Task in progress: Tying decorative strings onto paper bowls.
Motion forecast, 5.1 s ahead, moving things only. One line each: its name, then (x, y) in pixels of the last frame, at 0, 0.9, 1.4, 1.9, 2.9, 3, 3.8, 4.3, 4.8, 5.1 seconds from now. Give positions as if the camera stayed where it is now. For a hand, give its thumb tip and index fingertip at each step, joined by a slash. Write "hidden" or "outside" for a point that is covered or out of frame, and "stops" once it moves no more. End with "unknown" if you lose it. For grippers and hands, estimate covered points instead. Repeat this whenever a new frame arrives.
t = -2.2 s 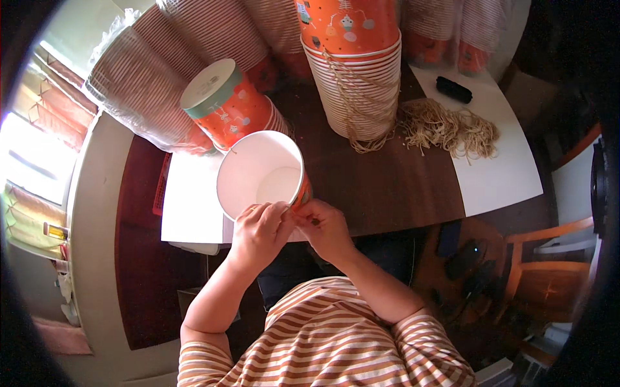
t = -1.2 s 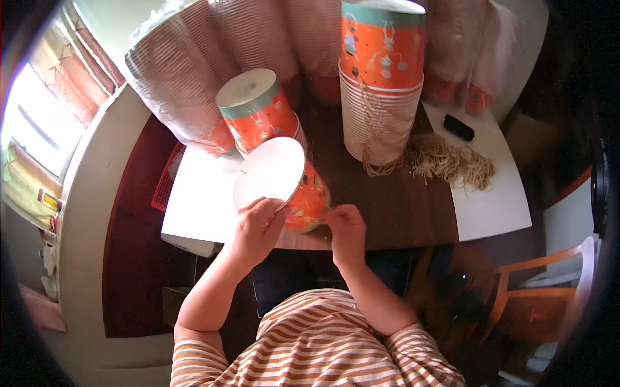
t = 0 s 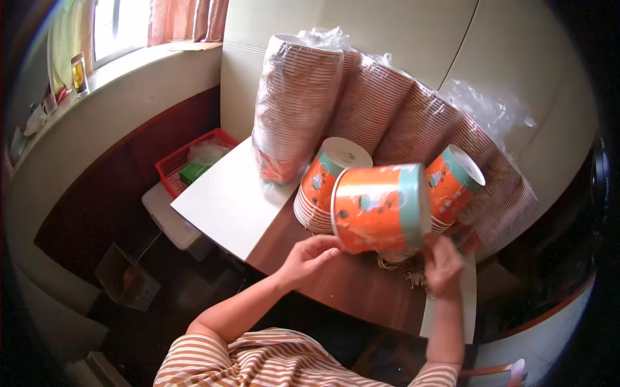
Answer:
orange paper bowl with string handle: (380, 208) (341, 167) (338, 171) stops
left hand: (335, 251)/(341, 243) (314, 213)/(305, 189) (313, 216)/(305, 191) (305, 218)/(303, 191) (294, 216)/(297, 197) (292, 216)/(296, 199) (287, 214)/(291, 199) (287, 209)/(288, 196) (282, 210)/(287, 196) (279, 210)/(283, 196)
right hand: (427, 248)/(428, 238) (389, 167)/(385, 164) (384, 170)/(382, 169) (382, 172)/(381, 171) (378, 194)/(374, 178) (372, 217)/(368, 199) (403, 381)/(393, 378) (366, 358)/(364, 360) (378, 348)/(392, 347) (379, 347)/(391, 348)

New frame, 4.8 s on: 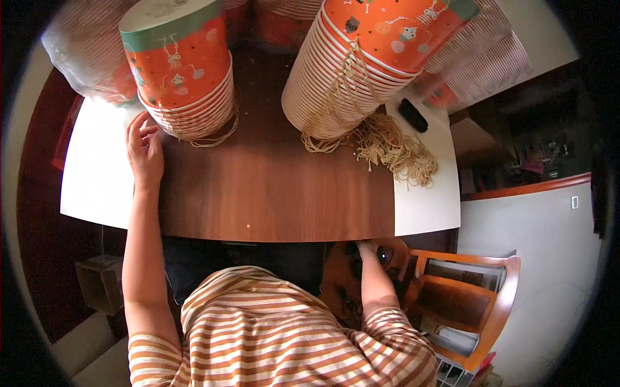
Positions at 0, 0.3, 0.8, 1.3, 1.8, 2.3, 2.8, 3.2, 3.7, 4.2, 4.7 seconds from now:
orange paper bowl with string handle: (392, 27) (392, 27) (392, 27) (392, 27) (392, 27) (385, 11) outside (545, 98) (317, 176) (261, 153) (276, 154)
left hand: (150, 132)/(147, 112) (148, 134)/(144, 115) (142, 137)/(136, 117) (149, 136)/(144, 115) (155, 131)/(149, 112) (158, 136)/(151, 117) (161, 134)/(156, 115) (162, 132)/(154, 114) (244, 239)/(248, 199) (231, 226)/(235, 212) (251, 235)/(224, 214)
right hand: (352, 228)/(368, 222) (354, 227)/(367, 224) (352, 234)/(363, 231) (335, 264)/(339, 262) (514, 149)/(510, 133) (438, 2)/outside outside (580, 183)/(578, 167) (371, 161)/(362, 133) (324, 209)/(331, 179) (277, 213)/(279, 209)

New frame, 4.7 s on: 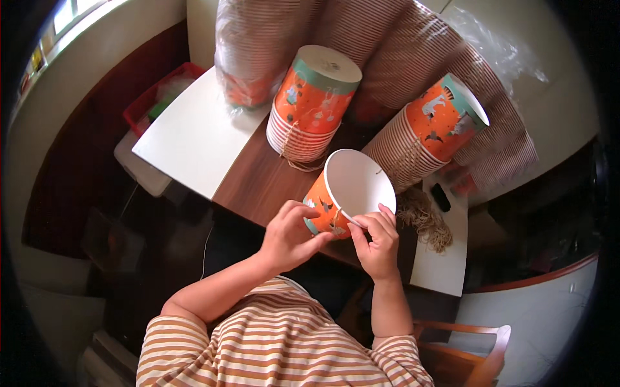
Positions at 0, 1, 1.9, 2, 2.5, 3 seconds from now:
orange paper bowl with string handle: (349, 194) (356, 195) (362, 197) (361, 196) (358, 195) (356, 189)
left hand: (328, 234)/(317, 212) (335, 227)/(333, 229) (338, 229)/(335, 231) (338, 229)/(335, 230) (334, 234)/(331, 236) (334, 231)/(348, 211)
right hand: (351, 224)/(355, 221) (344, 229)/(348, 220) (347, 222)/(350, 217) (348, 221)/(350, 216) (345, 226)/(349, 218) (364, 227)/(374, 211)

